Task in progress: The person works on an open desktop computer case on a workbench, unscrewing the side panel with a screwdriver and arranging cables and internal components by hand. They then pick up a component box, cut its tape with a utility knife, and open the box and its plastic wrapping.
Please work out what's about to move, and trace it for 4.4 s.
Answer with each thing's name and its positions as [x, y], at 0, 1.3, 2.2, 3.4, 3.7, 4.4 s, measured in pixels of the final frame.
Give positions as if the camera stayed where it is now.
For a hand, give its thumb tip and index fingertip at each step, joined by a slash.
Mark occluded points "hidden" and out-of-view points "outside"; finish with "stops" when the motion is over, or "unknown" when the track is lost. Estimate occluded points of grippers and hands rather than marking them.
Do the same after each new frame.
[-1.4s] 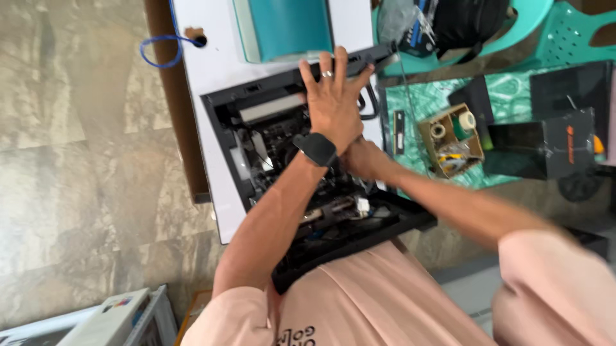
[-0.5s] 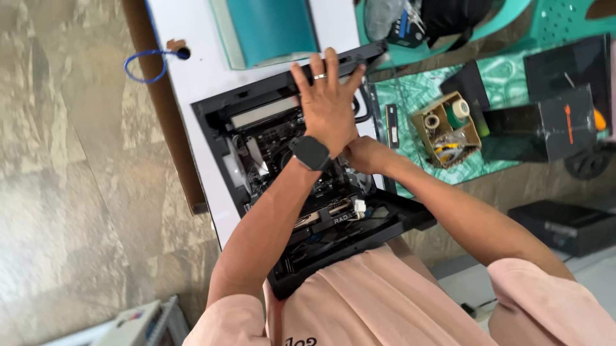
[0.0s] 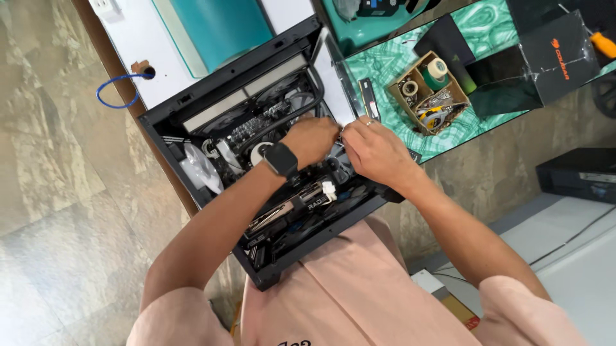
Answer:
open black desktop computer case: [274, 159] [269, 139] [272, 143] [275, 145] [275, 147] [284, 148]
left hand: [328, 141]/[331, 140] [301, 125]/[314, 123] [299, 122]/[317, 119] [320, 116]/[327, 113] [315, 124]/[320, 115] [242, 36]/[233, 49]
right hand: [344, 141]/[347, 138] [352, 87]/[353, 78] [349, 87]/[350, 77] [356, 81]/[360, 62] [331, 105]/[330, 104] [315, 114]/[317, 111]

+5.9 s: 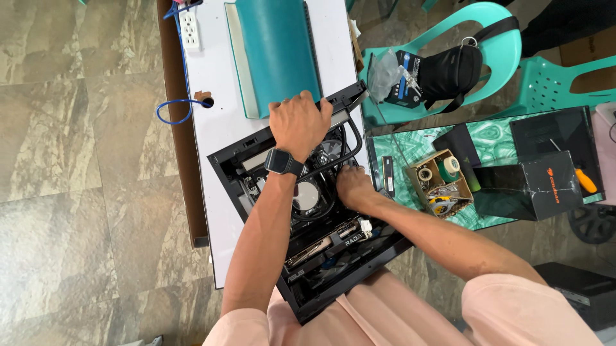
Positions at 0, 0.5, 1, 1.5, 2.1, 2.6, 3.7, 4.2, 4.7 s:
open black desktop computer case: [313, 202] [312, 204] [312, 202] [312, 203] [314, 205] [314, 205] [313, 208] [314, 208] [325, 211]
left hand: [323, 101]/[307, 113] [321, 100]/[308, 109] [323, 100]/[309, 107] [324, 102]/[311, 110] [323, 102]/[311, 110] [324, 102]/[311, 110] [329, 102]/[319, 111] [335, 106]/[325, 115] [344, 109]/[333, 115]
right hand: [345, 183]/[347, 173] [348, 181]/[348, 164] [340, 184]/[349, 173] [337, 182]/[347, 176] [334, 182]/[347, 179] [330, 184]/[344, 183] [338, 187]/[348, 189] [339, 193]/[347, 194] [346, 181]/[351, 181]

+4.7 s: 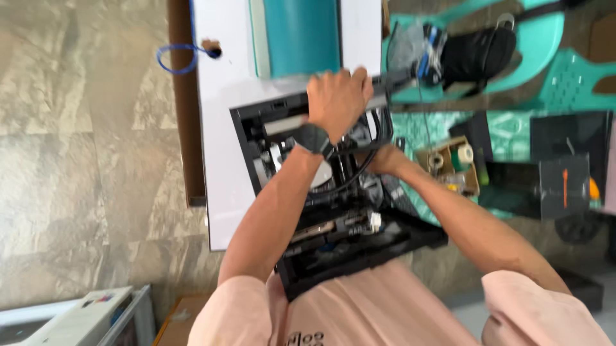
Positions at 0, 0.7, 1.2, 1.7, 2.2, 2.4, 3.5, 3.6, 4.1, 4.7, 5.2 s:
open black desktop computer case: [329, 185] [317, 173] [330, 183] [324, 178] stops
left hand: [367, 76]/[354, 82] [362, 72]/[346, 74] [319, 101]/[331, 92] [253, 131]/[244, 107] [253, 131]/[256, 112] [253, 132]/[258, 111] [251, 136]/[254, 118] [252, 135]/[256, 119] [253, 136]/[258, 122] stops
right hand: [354, 156]/[359, 156] [380, 178]/[380, 170] [381, 172]/[379, 158] [355, 166]/[353, 160] [275, 154]/[267, 155] [273, 141]/[270, 145] [274, 143]/[272, 141] [277, 143]/[277, 139] [270, 143]/[269, 142] [257, 148]/[250, 145] [264, 147]/[259, 143]

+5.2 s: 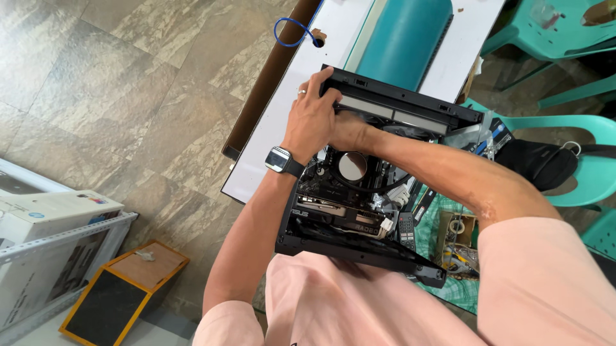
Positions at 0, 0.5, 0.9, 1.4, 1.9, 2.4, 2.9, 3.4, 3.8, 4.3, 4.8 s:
left hand: [327, 110]/[338, 101] [328, 111]/[339, 101] [326, 111]/[338, 101] [327, 106]/[340, 97] [325, 107]/[338, 100] [323, 107]/[336, 100] [321, 99]/[329, 97] [320, 99]/[329, 99] [323, 103]/[333, 102] [326, 111]/[338, 100] [327, 117]/[341, 105]
right hand: [321, 133]/[318, 130] [332, 135]/[335, 135] [331, 132]/[335, 132] [325, 136]/[324, 136] [320, 147]/[322, 136] [319, 152]/[320, 131] [378, 144]/[368, 132] [404, 208]/[398, 205] [398, 205]/[386, 190] [378, 226]/[385, 220] [409, 234]/[407, 235]

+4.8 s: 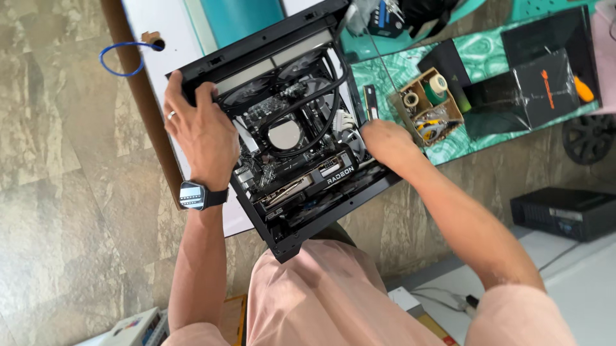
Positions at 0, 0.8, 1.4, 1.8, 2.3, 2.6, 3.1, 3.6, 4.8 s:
black RAM stick: [372, 103] [372, 103] [372, 103] [372, 103] [372, 103] [372, 103] [372, 103] [363, 102] [353, 97]
left hand: [213, 111]/[212, 89] [218, 110]/[214, 91] [327, 145]/[327, 124] [421, 152]/[426, 142] [341, 168]/[348, 160] [309, 155]/[316, 149] [320, 123]/[325, 118] [313, 141]/[317, 132] [317, 143]/[317, 108]
right hand: [372, 139]/[372, 141] [364, 142]/[366, 137] [439, 151]/[436, 144] [445, 164]/[442, 159] [429, 141]/[426, 135] [424, 115]/[421, 109] [379, 118]/[380, 118] [356, 111]/[367, 97] [357, 106]/[354, 97]

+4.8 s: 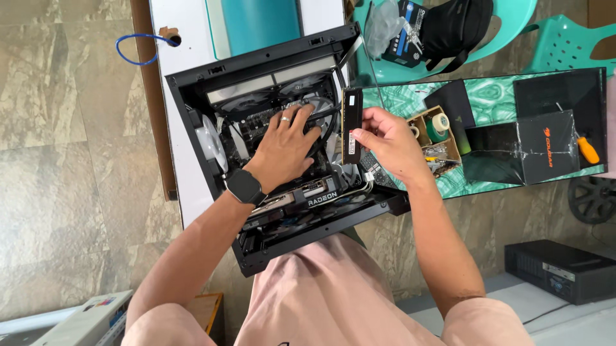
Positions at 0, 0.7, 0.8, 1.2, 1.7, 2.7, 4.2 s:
black RAM stick: [351, 126] [342, 139] [346, 133] [352, 130] [345, 131] [355, 165] [318, 139]
left hand: [311, 162]/[316, 129] [312, 141]/[314, 131] [322, 133]/[319, 135] [399, 299]/[389, 309] outside [302, 155]/[303, 137] [273, 137]/[296, 132]
right hand: [355, 134]/[353, 125] [348, 143]/[345, 125] [349, 138]/[347, 121] [354, 139]/[356, 123] [349, 139]/[351, 117] [349, 157]/[330, 137] [323, 134]/[331, 123]

